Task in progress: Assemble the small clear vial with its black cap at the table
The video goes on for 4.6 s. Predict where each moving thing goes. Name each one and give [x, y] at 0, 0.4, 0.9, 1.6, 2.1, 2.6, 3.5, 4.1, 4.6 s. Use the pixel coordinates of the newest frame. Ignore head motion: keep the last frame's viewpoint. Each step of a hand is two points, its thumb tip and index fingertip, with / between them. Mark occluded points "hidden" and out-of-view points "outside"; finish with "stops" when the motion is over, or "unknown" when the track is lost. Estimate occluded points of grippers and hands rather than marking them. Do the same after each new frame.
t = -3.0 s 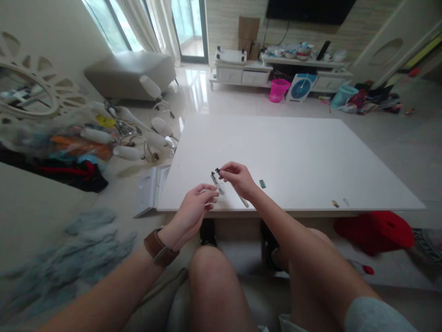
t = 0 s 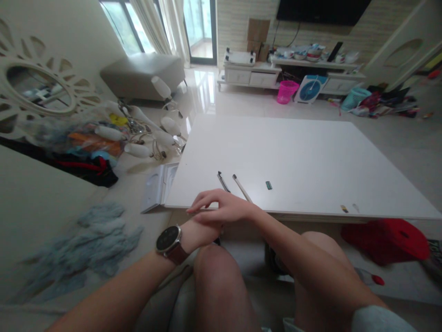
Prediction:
small clear plastic case: hidden hidden [233, 211] [228, 200] [221, 196] [221, 195] [221, 195] [220, 194] [217, 192]
small dark razor cartridge: hidden hidden [237, 206] [229, 196] [221, 190] [219, 190] [220, 190] [219, 188] [216, 187]
small dark green razor cartridge: [268, 184] [268, 184] [268, 181] [252, 175] [235, 175] [234, 169] [237, 170] [234, 168] [220, 189]
left hand: [226, 220]/[222, 214] [226, 224]/[226, 230] [237, 202]/[241, 206] [227, 195]/[233, 195] [219, 191]/[224, 189] [218, 190]/[223, 188] stops
right hand: [198, 217]/[189, 215] [263, 175]/[259, 173] [269, 186]/[267, 183] [249, 177]/[248, 176] [231, 178]/[234, 174] [229, 173]/[232, 171] [231, 170]/[237, 168] [227, 177]/[229, 172] [219, 192]/[219, 193]

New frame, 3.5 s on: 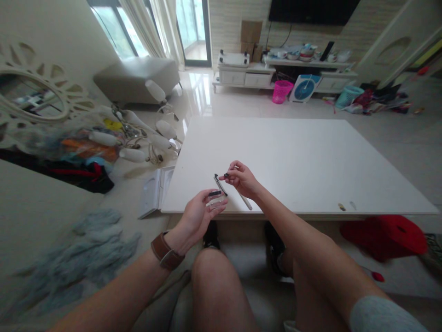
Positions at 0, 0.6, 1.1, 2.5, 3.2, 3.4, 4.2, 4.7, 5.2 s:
small dark green razor cartridge: [227, 175] [223, 173] [211, 195] [216, 195] [213, 195] [212, 195] [208, 198] [214, 195] [215, 195]
small dark green razor cartridge: [266, 188] [266, 188] [266, 188] [252, 184] [229, 183] [221, 182] [220, 192] [219, 200] [218, 200]
right hand: [226, 172]/[232, 170] [222, 180]/[225, 174] [214, 196]/[214, 196] [254, 188]/[252, 186] [229, 182]/[227, 180] [222, 181]/[219, 179] [217, 199]/[209, 199] [225, 184]/[219, 182] [213, 208]/[207, 204]

